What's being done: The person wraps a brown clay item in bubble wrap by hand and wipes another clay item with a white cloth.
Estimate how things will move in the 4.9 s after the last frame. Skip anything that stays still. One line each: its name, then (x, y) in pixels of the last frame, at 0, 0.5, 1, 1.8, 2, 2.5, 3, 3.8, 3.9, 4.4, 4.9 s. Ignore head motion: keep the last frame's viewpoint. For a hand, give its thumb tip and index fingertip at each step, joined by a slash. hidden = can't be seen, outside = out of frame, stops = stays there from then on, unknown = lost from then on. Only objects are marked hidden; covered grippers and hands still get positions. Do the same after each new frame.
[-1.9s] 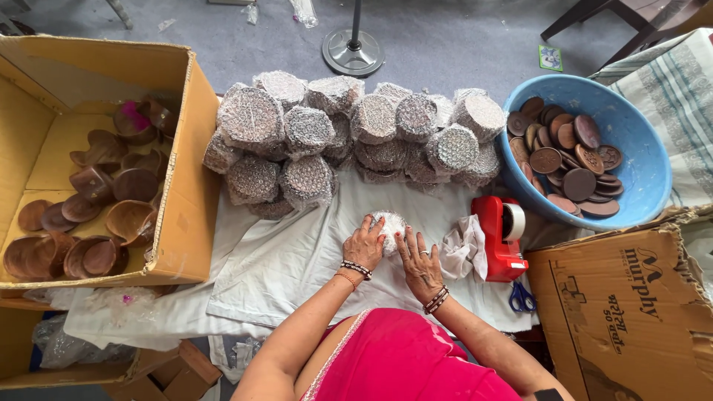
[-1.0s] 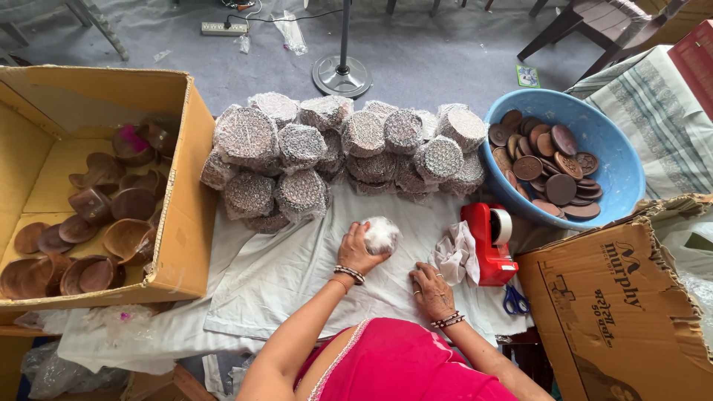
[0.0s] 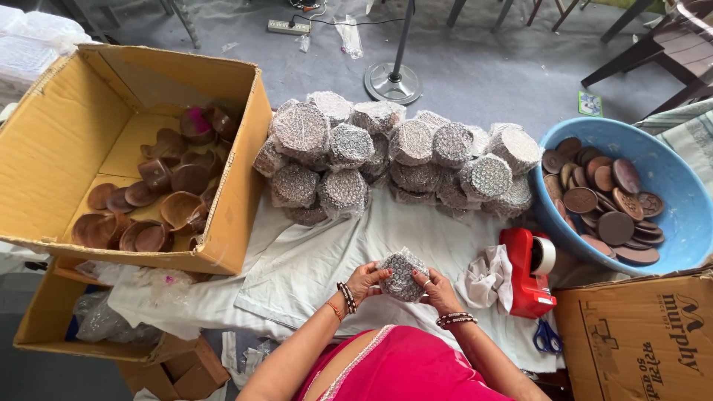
bubble-wrapped round item: (402, 276) (321, 181) (310, 175) (318, 178) (317, 178) (318, 175) (320, 165) stops
white wiping cloth: (489, 278) (489, 278) (489, 278) (489, 278) (489, 278) (489, 278) (489, 278) (489, 278) (489, 278) (484, 270) (436, 265)
left hand: (389, 270)/(392, 266) (304, 189)/(305, 189) (296, 178)/(292, 182) (309, 176)/(292, 184) (305, 180)/(292, 185) (322, 194)/(315, 186) (372, 281)/(369, 250) (372, 281)/(366, 254) (372, 280)/(366, 254) (375, 274)/(369, 249) (374, 280)/(368, 257)
right hand: (418, 271)/(413, 268) (429, 276)/(430, 268) (430, 278)/(428, 270) (429, 279)/(425, 274) (429, 280)/(425, 274) (428, 280)/(424, 274) (426, 277)/(422, 271) (423, 281)/(420, 276) (427, 283)/(426, 276) (475, 292)/(479, 267) (426, 303)/(422, 276)

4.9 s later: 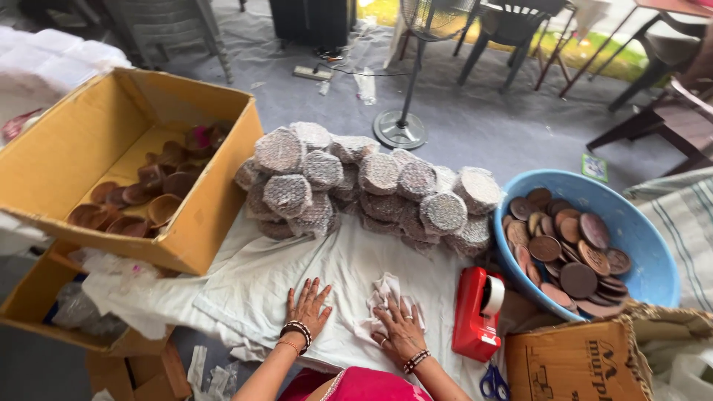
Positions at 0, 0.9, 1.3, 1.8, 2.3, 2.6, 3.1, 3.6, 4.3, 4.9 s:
white wiping cloth: (387, 299) (390, 288) (396, 283) (400, 288) (401, 287) (399, 287) (386, 284) (386, 261) (367, 253) (349, 250)
brown clay bowl-shaped holder: (169, 155) (169, 155) (173, 145) (177, 134) (171, 160) (171, 157) (155, 104) (317, 222) (361, 282) (348, 286)
left hand: (329, 307)/(328, 284) (283, 261)/(294, 246) (182, 129)/(181, 115) (200, 148)/(198, 136) (179, 175)/(178, 169) (172, 166)/(172, 166) (144, 93)/(155, 93) (297, 202)/(315, 204) (356, 277)/(370, 270) (357, 300)/(359, 278)
right hand: (373, 337)/(375, 310) (375, 305)/(387, 297) (381, 298)/(395, 291) (383, 304)/(398, 297) (381, 305)/(396, 297) (379, 304)/(395, 297) (368, 301)/(378, 288) (383, 273)/(389, 267) (395, 254)/(374, 250) (361, 252)/(362, 247)

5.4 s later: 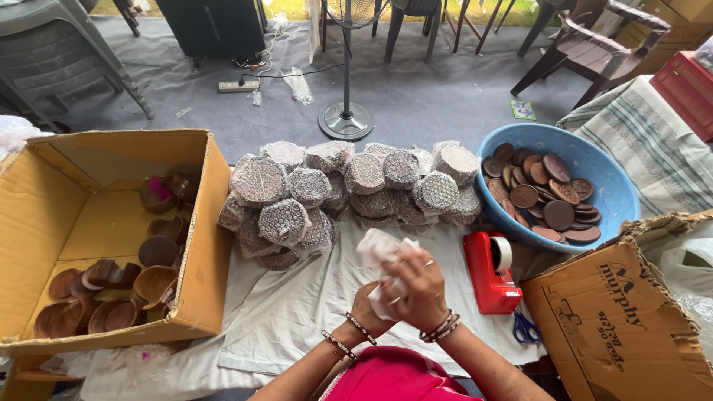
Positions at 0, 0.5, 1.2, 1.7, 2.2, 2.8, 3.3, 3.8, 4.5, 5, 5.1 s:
white wiping cloth: (381, 256) (416, 287) (374, 311) (374, 317) (387, 288) (403, 253) (401, 249) (401, 252) (380, 301) (383, 280) (381, 284)
brown clay bowl-shaped holder: (391, 291) (391, 285) (380, 279) (370, 283) (377, 294) (372, 273) (388, 292) (388, 285) (386, 273) (374, 283) (379, 282)
left hand: (405, 311)/(402, 296) (397, 298)/(400, 278) (372, 265)/(385, 252) (361, 264)/(376, 259) (376, 271)/(385, 267) (361, 258)/(377, 241) (378, 266)/(391, 251) (392, 281)/(383, 258) (382, 270)/(390, 258) (369, 259)/(387, 254) (378, 263)/(386, 252)
right hand: (392, 269)/(391, 259) (419, 260)/(395, 262) (364, 317)/(375, 301) (383, 314)/(377, 303) (374, 301)/(377, 277) (407, 261)/(417, 249) (404, 277)/(405, 252) (403, 274)/(403, 256) (378, 309)/(377, 297) (381, 295)/(382, 271) (383, 286)/(386, 270)

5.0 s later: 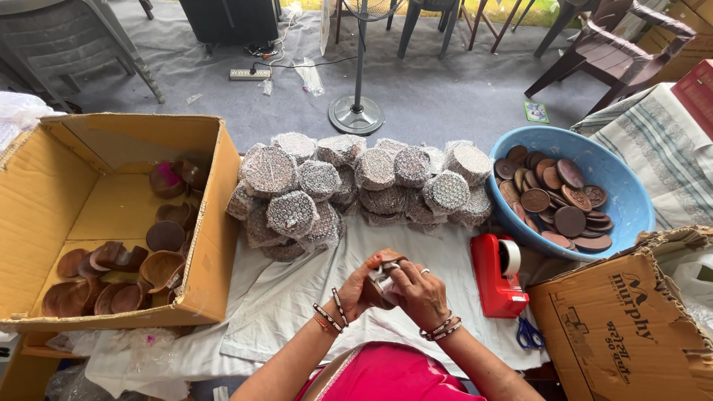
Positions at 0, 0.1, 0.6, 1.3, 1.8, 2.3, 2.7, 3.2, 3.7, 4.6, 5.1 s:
white wiping cloth: (389, 278) (386, 282) (420, 258) (396, 244) (396, 306) (419, 314) (448, 280) (445, 259) (464, 276) (467, 271) (466, 265)
brown clay bowl-shaped holder: (380, 281) (385, 280) (378, 266) (386, 293) (388, 274) (409, 297) (404, 269) (448, 299) (459, 316) (470, 309) (460, 289)
left hand: (376, 257)/(394, 253) (384, 261)/(393, 250) (364, 246)/(388, 237) (390, 276)/(391, 255) (388, 263)/(378, 237) (419, 321)/(412, 281) (410, 280)/(403, 270) (455, 292)/(457, 279) (478, 330)/(475, 301) (477, 331)/(476, 309) (426, 265)/(458, 263)
right hand: (386, 293)/(389, 270) (388, 284)/(392, 268) (422, 265)/(416, 263) (400, 276)/(402, 251) (392, 286)/(380, 283) (413, 291)/(399, 302) (453, 272)/(443, 270) (454, 255)/(443, 249) (474, 277)/(466, 264) (474, 265)/(459, 271) (460, 287)/(469, 263)

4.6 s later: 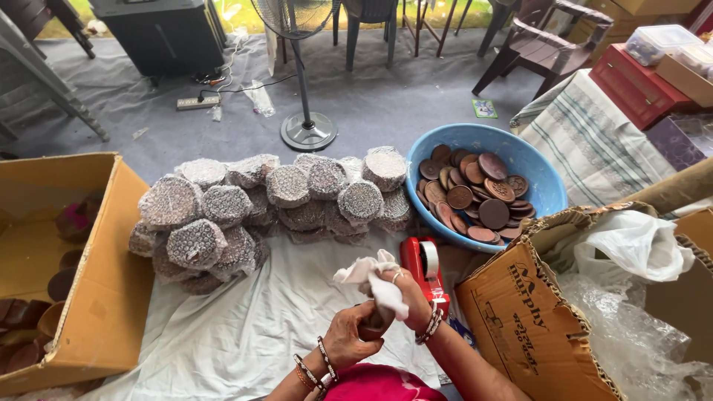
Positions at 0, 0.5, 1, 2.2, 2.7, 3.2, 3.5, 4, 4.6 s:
white wiping cloth: (374, 280) (354, 276) (370, 270) (359, 289) (358, 273) (353, 286) (378, 280) (378, 288) (362, 308)
brown clay bowl-shaped holder: (375, 319) (360, 299) (343, 279) hidden (380, 296) (374, 304) (370, 309) (343, 278) (342, 277)
left hand: (382, 341)/(382, 318) (329, 278)/(365, 272) (342, 289)/(352, 263) (385, 341)/(387, 308) (389, 337)/(389, 297) (388, 336)/(382, 306) (384, 338)/(380, 316) (346, 288)/(353, 274) (343, 289)/(348, 270)
right hand: (379, 273)/(367, 281) (350, 299)/(355, 274) (365, 286)/(366, 261) (371, 292)/(367, 278) (389, 270)/(372, 268) (352, 295)/(359, 275) (383, 269)/(370, 269) (377, 281)/(380, 271) (378, 277)/(364, 277)

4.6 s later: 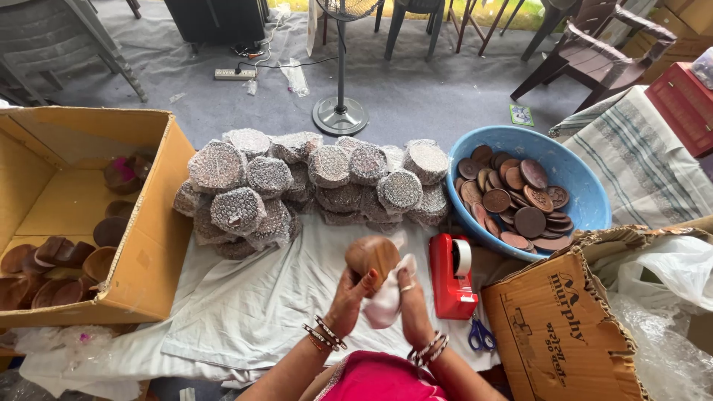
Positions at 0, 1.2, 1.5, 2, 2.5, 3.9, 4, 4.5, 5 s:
white wiping cloth: (387, 294) (408, 305) (399, 299) (371, 309) (373, 305) (400, 269) (394, 268) (400, 266) (373, 280)
brown clay bowl-shaped holder: (372, 261) (389, 277) (401, 262) (379, 276) (370, 276) (376, 290) (378, 296) (359, 275) (371, 283)
left hand: (374, 273)/(377, 256) (393, 299)/(393, 275) (381, 270)/(373, 252) (366, 262)/(385, 259) (355, 259)/(371, 246) (381, 285)/(381, 253) (380, 280)/(383, 254) (347, 256)/(361, 240) (359, 260)/(379, 252)
right hand: (407, 266)/(391, 264) (416, 275)/(393, 267) (399, 279)/(394, 276) (363, 315)/(370, 291) (372, 318)/(373, 301) (390, 278)/(396, 266) (387, 275)/(397, 260) (386, 279)/(404, 258) (373, 297)/(371, 284)

